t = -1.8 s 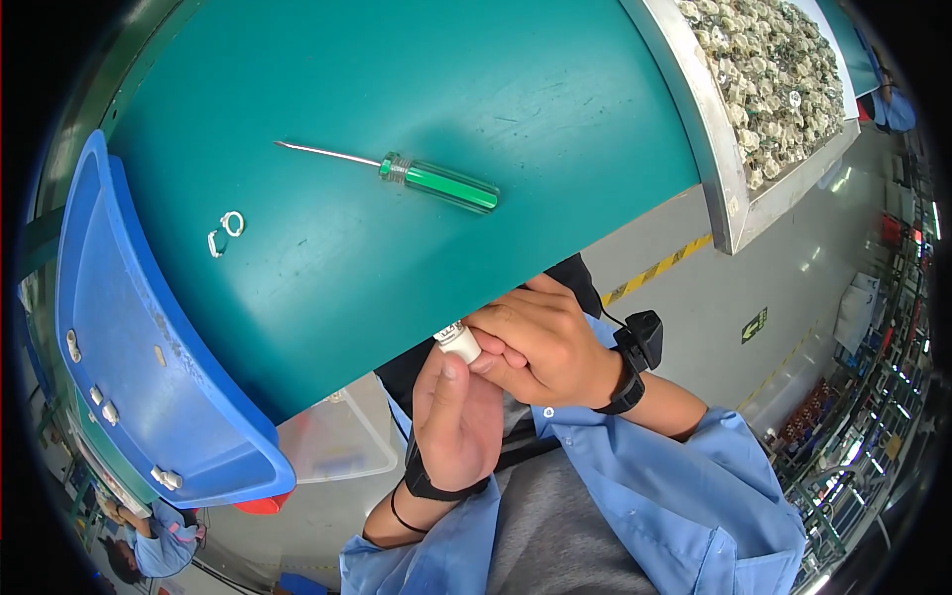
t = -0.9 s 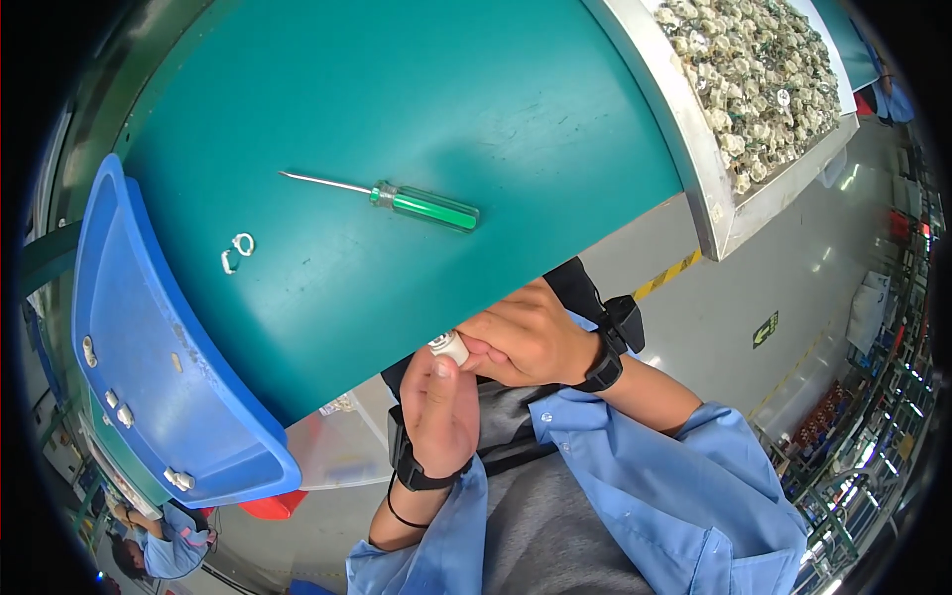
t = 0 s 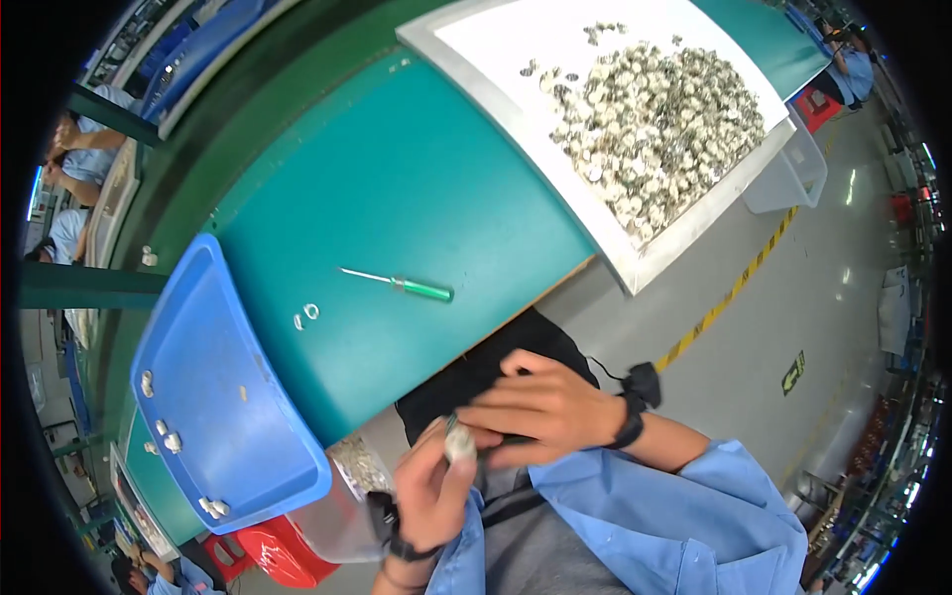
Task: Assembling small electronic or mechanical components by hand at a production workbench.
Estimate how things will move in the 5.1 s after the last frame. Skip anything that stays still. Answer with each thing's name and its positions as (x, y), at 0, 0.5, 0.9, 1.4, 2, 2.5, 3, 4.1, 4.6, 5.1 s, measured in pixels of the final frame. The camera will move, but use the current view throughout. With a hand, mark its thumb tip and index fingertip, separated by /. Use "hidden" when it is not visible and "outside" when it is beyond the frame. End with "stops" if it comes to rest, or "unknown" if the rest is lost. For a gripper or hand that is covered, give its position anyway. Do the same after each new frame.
white cylindrical socket housing: (460, 442) (287, 45) (311, 31) (311, 31) (311, 31) (311, 31) (311, 31) hidden hidden hidden
white cylindrical socket housing: (147, 378) (147, 378) (147, 378) (147, 378) hidden hidden hidden hidden hidden (451, 481)
small metal and plastic insert: hidden hidden hidden hidden (632, 128) (545, 261) (485, 464) (528, 401) (511, 414) (470, 481)
left hand: (458, 450)/(468, 432) (297, 70)/(292, 65) (284, 102)/(282, 100) (150, 399)/(147, 395) (147, 377)/(147, 374) (162, 393)/(174, 385) (494, 457)/(471, 420) (528, 412)/(533, 397) (516, 421)/(516, 406) (465, 475)/(470, 469)
right hand: (489, 436)/(481, 402) (657, 148)/(653, 125) (662, 152)/(658, 138) (676, 134)/(665, 124) (650, 137)/(640, 113) (588, 273)/(572, 249) (539, 460)/(526, 453) (540, 394)/(541, 384) (537, 421)/(518, 398) (437, 301)/(425, 274)

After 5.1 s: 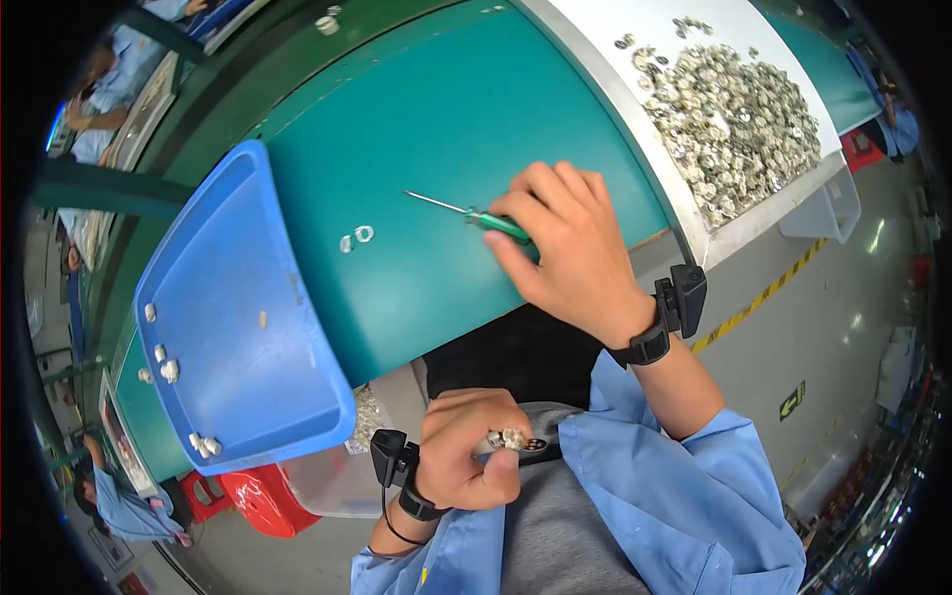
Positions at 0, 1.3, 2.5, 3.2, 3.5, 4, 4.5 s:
white cylindrical socket housing: (495, 439) (479, 429) (500, 400) (493, 381) (515, 384) (528, 388) (535, 376)
small metal and plastic insert: (518, 440) (535, 422) (562, 367) (515, 379) (527, 382) (536, 387) (534, 367)
left hand: (515, 433)/(517, 427) (537, 431)/(538, 406) (514, 413)/(524, 370) (470, 333)/(478, 361) (486, 327)/(482, 365) (497, 328)/(489, 369) (503, 335)/(507, 344)
right hand: (505, 244)/(499, 213) (550, 427)/(526, 402) (558, 390)/(553, 356) (527, 393)/(527, 363) (534, 399)/(535, 364) (541, 401)/(545, 374) (531, 396)/(535, 348)

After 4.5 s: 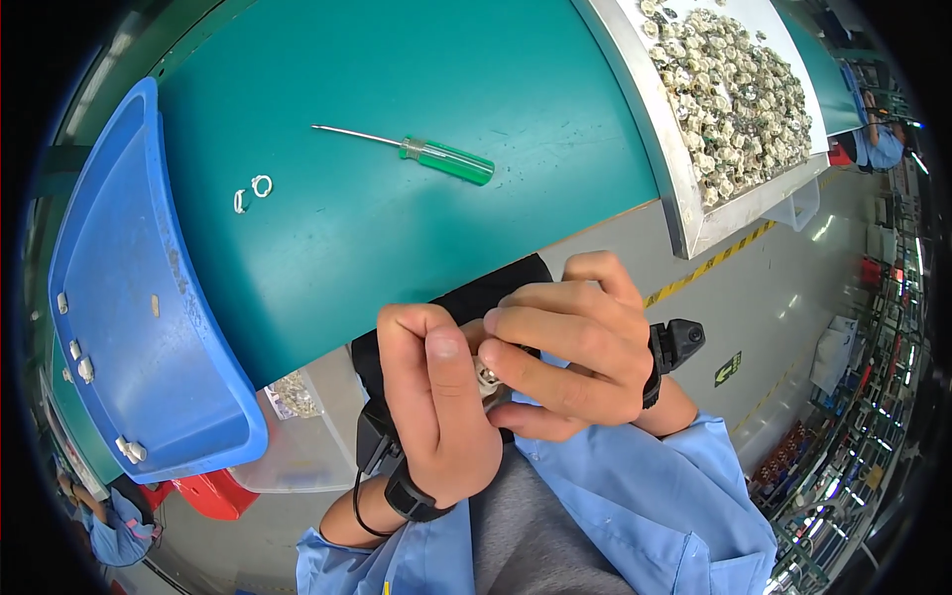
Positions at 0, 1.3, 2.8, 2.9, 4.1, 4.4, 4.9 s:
white cylindrical socket housing: (486, 379) (510, 392) (437, 325) stops
small metal and plastic insert: (488, 375) (492, 380) (424, 317) (422, 317) (421, 323) (418, 315) (414, 307)
left hand: (446, 332)/(450, 340) (469, 404)/(537, 396) (415, 338)/(466, 337) (413, 336)/(462, 334) (398, 343)/(448, 325) (406, 336)/(455, 334) (398, 333)/(447, 326)
right hand: (484, 410)/(492, 352) (504, 380)/(497, 360) (441, 356)/(439, 301) (436, 351)/(433, 297) (430, 353)/(426, 296) (424, 351)/(428, 295) (426, 346)/(426, 290)

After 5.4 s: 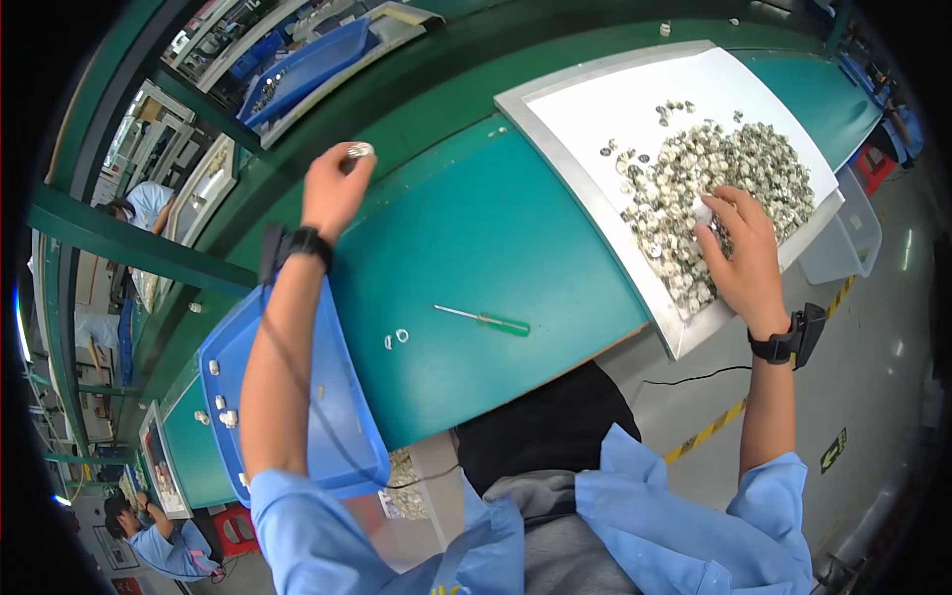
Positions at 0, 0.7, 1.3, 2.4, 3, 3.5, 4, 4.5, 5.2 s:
white cylindrical socket housing: (359, 152) (394, 133) (394, 133) hidden hidden hidden hidden hidden hidden
white cylindrical socket housing: (214, 367) hidden hidden (544, 436) (530, 448) (537, 445) (543, 450) (540, 433) (560, 451)
small metal and plastic insert: hidden hidden hidden (563, 435) (549, 471) (539, 441) (548, 438) (568, 434) (580, 450)
left hand: (372, 155)/(367, 153) (217, 308)/(215, 306) (226, 347)/(217, 348) (548, 436)/(554, 416) (546, 482)/(542, 453) (512, 433)/(549, 446) (521, 431)/(562, 442) (545, 452)/(539, 411) (573, 469)/(565, 431)
right hand: (709, 235)/(711, 212) (728, 206)/(729, 192) (720, 207)/(715, 189) (562, 436)/(572, 417) (571, 467)/(565, 451) (552, 449)/(561, 440) (554, 447)/(553, 432) (573, 443)/(569, 420) (583, 457)/(580, 439)

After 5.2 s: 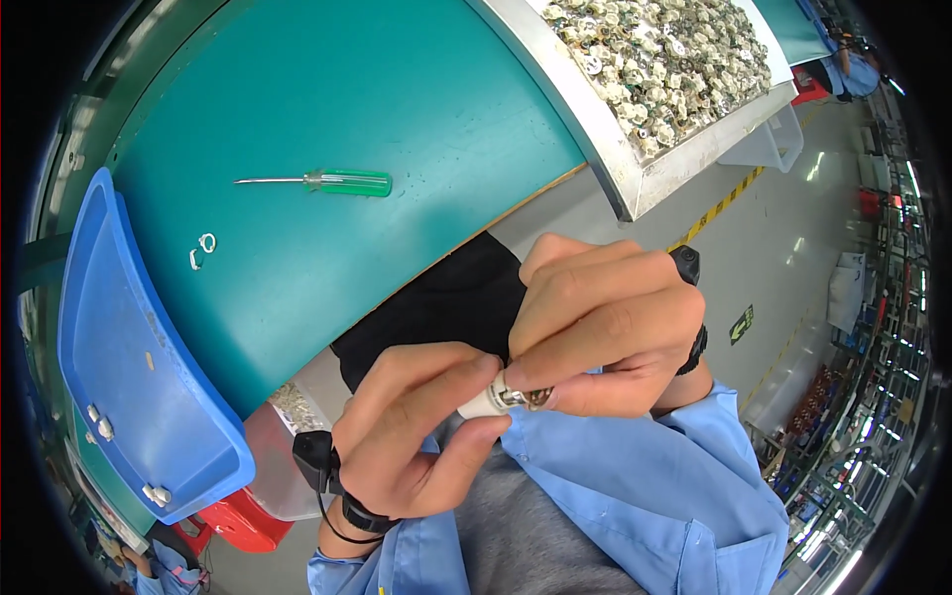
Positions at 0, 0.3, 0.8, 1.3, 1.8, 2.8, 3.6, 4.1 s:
white cylindrical socket housing: (482, 400) (500, 405) (471, 355) (472, 366) (436, 357) (381, 344) stops
small metal and plastic insert: (518, 396) (531, 398) (479, 341) (471, 356) (431, 345) (375, 340) stops
left hand: (506, 416)/(482, 361) (519, 420)/(503, 370) (496, 376)/(464, 333) (489, 374)/(502, 368) (412, 344)/(462, 350) (367, 350)/(407, 347) stops
right hand: (524, 405)/(516, 378) (537, 403)/(533, 385) (501, 371)/(507, 331) (480, 358)/(486, 337) (442, 367)/(423, 333) (390, 361)/(375, 307) (387, 358)/(375, 315) (399, 341)/(381, 313)

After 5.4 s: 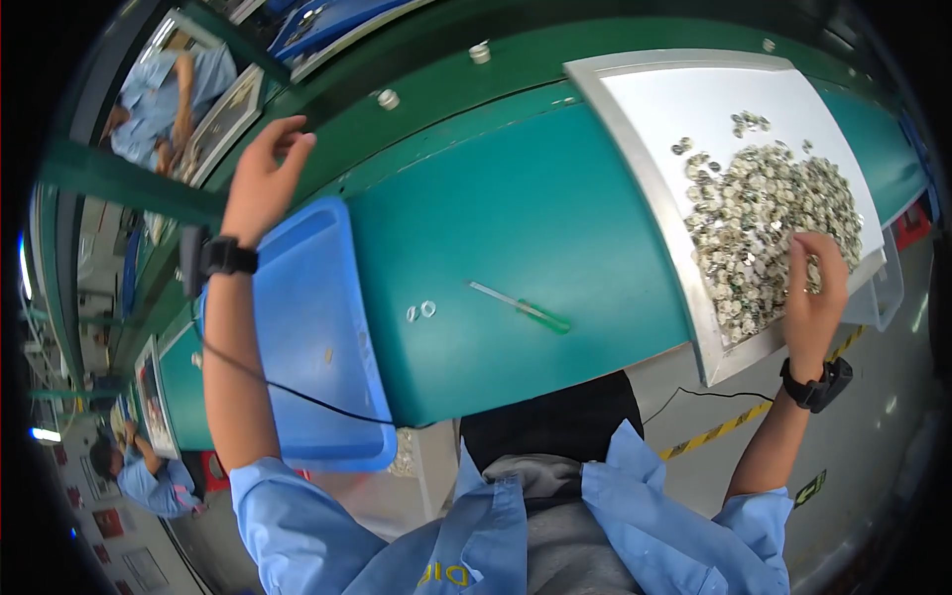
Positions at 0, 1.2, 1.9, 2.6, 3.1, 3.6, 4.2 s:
white cylindrical socket housing: hidden (211, 360) (523, 375) (530, 368) stops
small metal and plastic insert: hidden (561, 371) (588, 406) (550, 435) (548, 446) (574, 449) (573, 411)
left hand: (310, 141)/(306, 127) (222, 373)/(215, 360) (526, 386)/(524, 356) (561, 443)/(550, 413) (547, 446)/(554, 424) (570, 458)/(577, 436) (519, 400)/(510, 373)
right hand: (798, 247)/(794, 245) (569, 385)/(555, 362) (591, 408)/(581, 386) (563, 443)/(570, 423) (563, 452)/(563, 444) (566, 468)/(579, 439) (566, 433)/(573, 407)

